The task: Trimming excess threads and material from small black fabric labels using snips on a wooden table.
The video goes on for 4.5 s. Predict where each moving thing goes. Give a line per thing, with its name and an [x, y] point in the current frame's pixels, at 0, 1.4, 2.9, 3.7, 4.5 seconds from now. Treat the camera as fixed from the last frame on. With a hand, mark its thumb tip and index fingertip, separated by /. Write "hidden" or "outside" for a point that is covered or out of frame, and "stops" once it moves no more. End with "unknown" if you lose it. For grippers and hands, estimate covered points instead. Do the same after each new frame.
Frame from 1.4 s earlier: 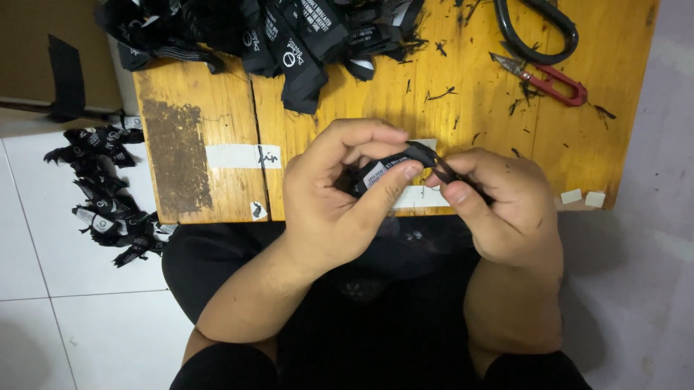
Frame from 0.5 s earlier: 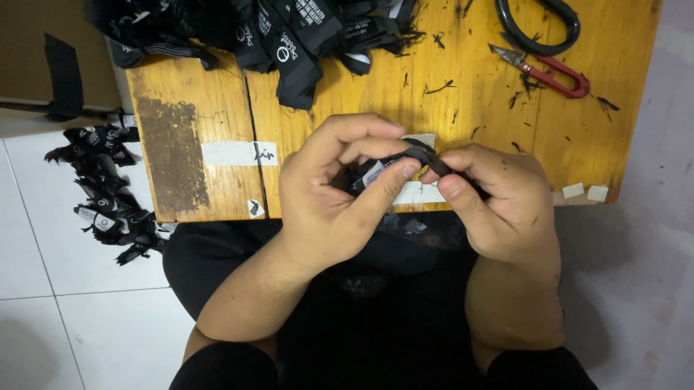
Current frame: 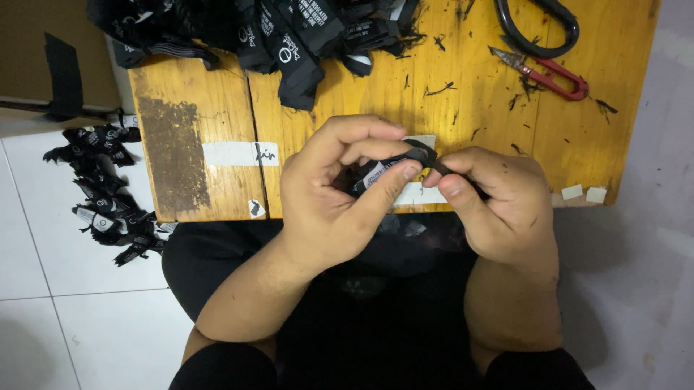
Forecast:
black fabric label bundle with white tag: [390, 166] [392, 169] [395, 173] [395, 173] [420, 170]
black thread snips: [452, 175] [452, 176] [454, 175] [479, 150] [486, 172]
left hand: [414, 173]/[395, 129] [421, 168]/[404, 134] [418, 171]/[405, 133] [418, 171]/[408, 132] [429, 197]/[388, 215]
right hand: [437, 183]/[433, 181] [437, 184]/[430, 178] [440, 181]/[434, 178] [478, 159]/[459, 156] [444, 173]/[452, 162]

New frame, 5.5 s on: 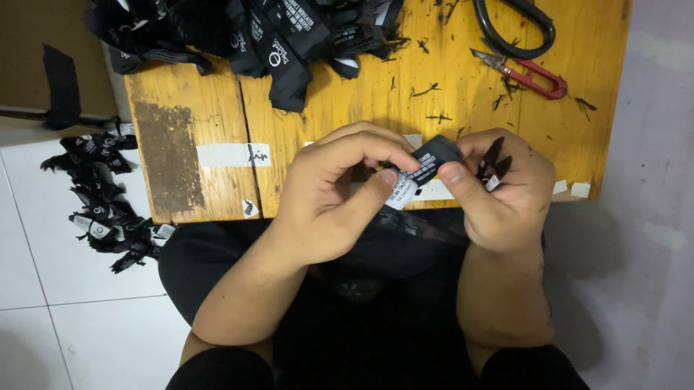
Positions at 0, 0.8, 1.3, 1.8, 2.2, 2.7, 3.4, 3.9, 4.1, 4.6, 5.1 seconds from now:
black fabric label bundle with white tag: [419, 169] [400, 170] [396, 169] [396, 169] [397, 168] [398, 166] [398, 166] [394, 167] [397, 167] [396, 169] [394, 173]
black thread snips: [491, 171] [477, 180] [478, 175] [474, 173] [480, 171] [480, 168] [476, 169] [480, 167] [482, 167] [480, 170] [477, 172]
left hand: [390, 184]/[412, 170] [420, 182]/[414, 148] [413, 177]/[411, 164] [410, 175]/[409, 160] [410, 177]/[415, 157] [410, 171]/[412, 152] [407, 168]/[407, 159] [412, 171]/[408, 162] [411, 175]/[408, 159] [404, 175]/[404, 161] [405, 179]/[404, 169]
right hand: [450, 169]/[457, 157] [425, 186]/[443, 175] [430, 177]/[437, 163] [422, 181]/[436, 156] [426, 174]/[439, 163] [427, 174]/[439, 163] [425, 173]/[439, 164] [430, 170]/[442, 161] [436, 167]/[444, 160] [445, 174]/[447, 156] [443, 178]/[444, 158]

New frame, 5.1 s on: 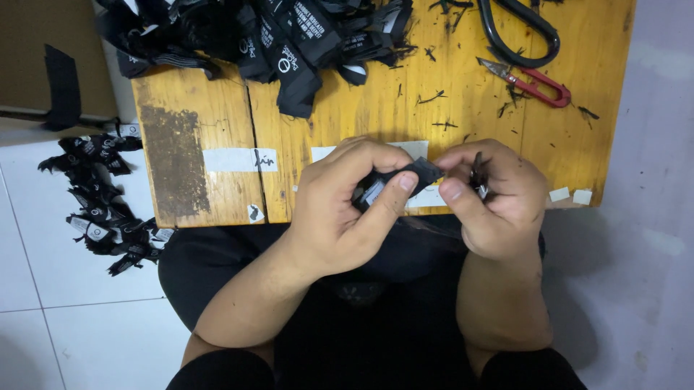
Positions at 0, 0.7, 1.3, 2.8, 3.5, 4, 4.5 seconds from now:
black thread snips: [478, 178] [501, 174] [483, 179] [494, 174] [483, 174] [487, 176] [489, 175]
left hand: [410, 183]/[409, 173] [415, 182]/[416, 171] [422, 182]/[414, 174] [417, 169]/[409, 152] [417, 178]/[417, 145] [420, 183]/[419, 176] [421, 181]/[421, 174]
right hand: [445, 183]/[446, 163] [471, 176]/[458, 165] [427, 190]/[446, 171] [427, 177]/[448, 155] [432, 174]/[444, 161] [437, 178]/[443, 162] [436, 179]/[445, 163]

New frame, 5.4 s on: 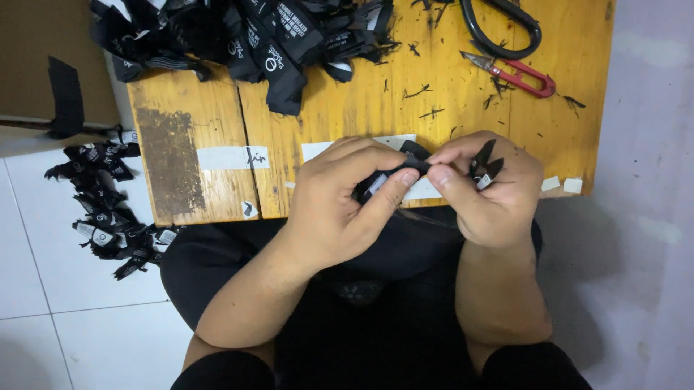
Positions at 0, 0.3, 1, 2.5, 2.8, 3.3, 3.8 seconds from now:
black fabric label bundle with white tag: [397, 169] [392, 169] [396, 179] [392, 183] stops
black thread snips: [484, 170] [486, 169] [481, 170] [472, 172] [470, 174] [467, 178] [463, 180]
right hand: [437, 175]/[443, 160] [438, 171]/[442, 158] [445, 178]/[439, 161] [431, 180]/[432, 164] [431, 182]/[433, 164] [430, 182]/[431, 167] [428, 179]/[427, 167]

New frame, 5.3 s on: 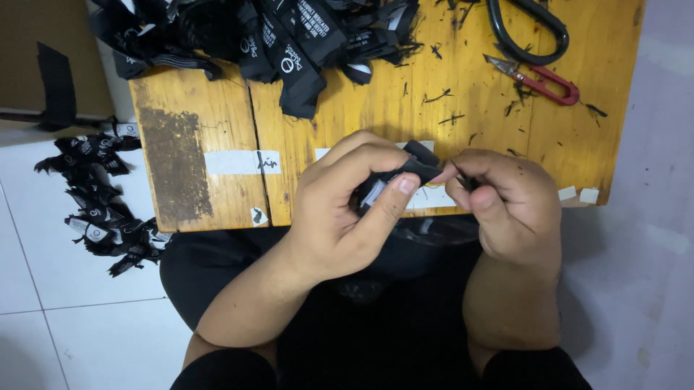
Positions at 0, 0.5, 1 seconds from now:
right hand: [476, 190]/[440, 179] [457, 196]/[432, 184] [453, 191]/[435, 182]

